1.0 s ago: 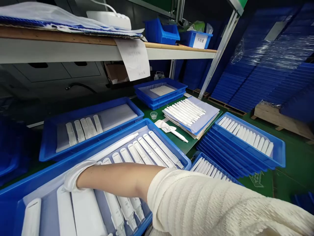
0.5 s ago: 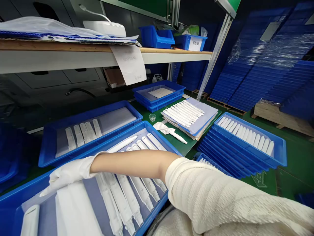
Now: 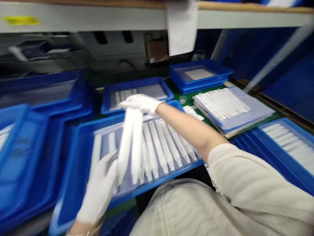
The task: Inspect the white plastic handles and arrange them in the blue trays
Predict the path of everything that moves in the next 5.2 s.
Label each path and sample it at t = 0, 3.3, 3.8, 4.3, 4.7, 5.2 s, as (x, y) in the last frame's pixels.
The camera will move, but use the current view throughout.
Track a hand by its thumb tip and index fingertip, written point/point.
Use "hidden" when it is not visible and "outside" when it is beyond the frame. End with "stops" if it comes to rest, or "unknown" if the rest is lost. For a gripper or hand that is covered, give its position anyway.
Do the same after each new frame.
white plastic handle: (125, 146) hidden (143, 124) (143, 127) (149, 127) (151, 127)
white plastic handle: (137, 144) hidden (153, 124) (154, 126) (158, 127) (159, 127)

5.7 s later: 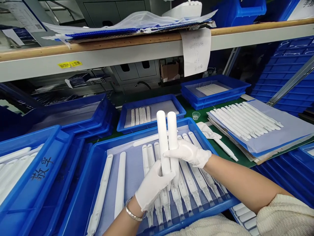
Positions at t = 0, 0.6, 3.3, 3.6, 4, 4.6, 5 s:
white plastic handle: (164, 147) (156, 144) (180, 168) (177, 166) (174, 170) (167, 145) (168, 154)
white plastic handle: (173, 148) (173, 147) (188, 173) (183, 170) (177, 156) (172, 146) (173, 156)
left hand: (178, 171)/(173, 167) (170, 164)/(167, 160) unknown
right hand: (164, 154)/(162, 152) (166, 143)/(165, 145) (177, 155)/(169, 157) (185, 177)/(165, 164) (181, 155)/(168, 153) (163, 148)/(166, 148) (165, 144)/(169, 147)

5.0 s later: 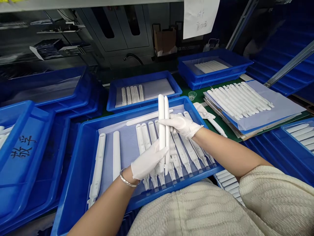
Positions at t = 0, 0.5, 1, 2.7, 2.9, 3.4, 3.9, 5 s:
white plastic handle: (162, 131) (167, 127) (164, 130) (169, 133) (168, 131) (163, 133) (161, 136) (127, 163)
white plastic handle: (167, 133) (187, 124) (170, 132) (180, 131) (180, 129) (177, 131) (175, 134) (129, 169)
left hand: (170, 146)/(170, 135) (173, 147)/(167, 130) (176, 148)/(173, 140) (176, 159)/(172, 147) (175, 157)/(170, 144) (169, 147)/(164, 145) (169, 146)/(165, 139) (132, 158)/(125, 148)
right hand: (158, 121)/(163, 125) (157, 120)/(166, 126) (158, 118)/(164, 126) (167, 108)/(169, 117) (162, 116)/(167, 119) (164, 113)/(163, 118) (165, 112)/(161, 116) (131, 136)/(129, 126)

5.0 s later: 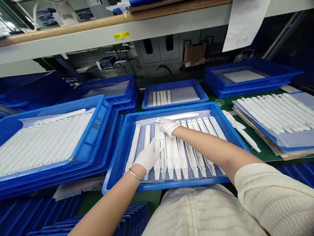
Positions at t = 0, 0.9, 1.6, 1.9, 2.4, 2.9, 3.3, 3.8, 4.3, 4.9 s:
white plastic handle: (163, 152) (166, 133) stops
white plastic handle: (133, 148) (133, 146) (173, 130) (189, 130) (191, 132) (170, 115) (175, 113) (172, 114) (171, 111) (171, 110)
white plastic handle: (147, 141) (145, 154) (192, 144) (199, 138) (202, 132) (181, 113) (186, 116) (182, 117) (180, 115) (180, 113)
left hand: (159, 149)/(154, 139) (134, 153)/(134, 154) (175, 130)/(174, 132) (190, 131)/(190, 132) (198, 147)/(203, 151) (187, 137)/(187, 133) (191, 142)/(193, 142) (189, 138)/(190, 137) (189, 137)/(189, 139) (189, 138)/(190, 141)
right hand: (160, 131)/(158, 122) (137, 130)/(146, 126) (181, 104)/(185, 109) (191, 101)/(199, 106) (192, 102)/(197, 106) (178, 126)/(177, 111) (188, 103)/(190, 111) (180, 119)/(180, 121) (176, 130)/(176, 122) (176, 129)/(176, 124)

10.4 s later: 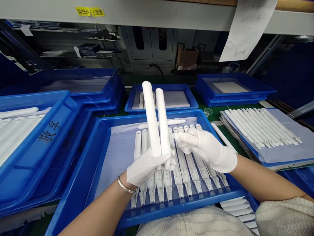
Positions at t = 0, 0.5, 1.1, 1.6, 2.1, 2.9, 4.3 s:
white plastic handle: (153, 123) (156, 122) (157, 120) (157, 122) (160, 126) (163, 132) (162, 132)
white plastic handle: (163, 127) (167, 129) (168, 127) (168, 126) (170, 129) (172, 136) (172, 133)
white wiping cloth: hidden hidden (175, 139) (197, 128) (226, 136) stops
left hand: (173, 153)/(175, 153) (176, 157)/(175, 157) (175, 155)/(176, 156) (175, 158)/(177, 156) (178, 161)/(179, 157) (179, 169)/(181, 162) (177, 170)/(177, 151)

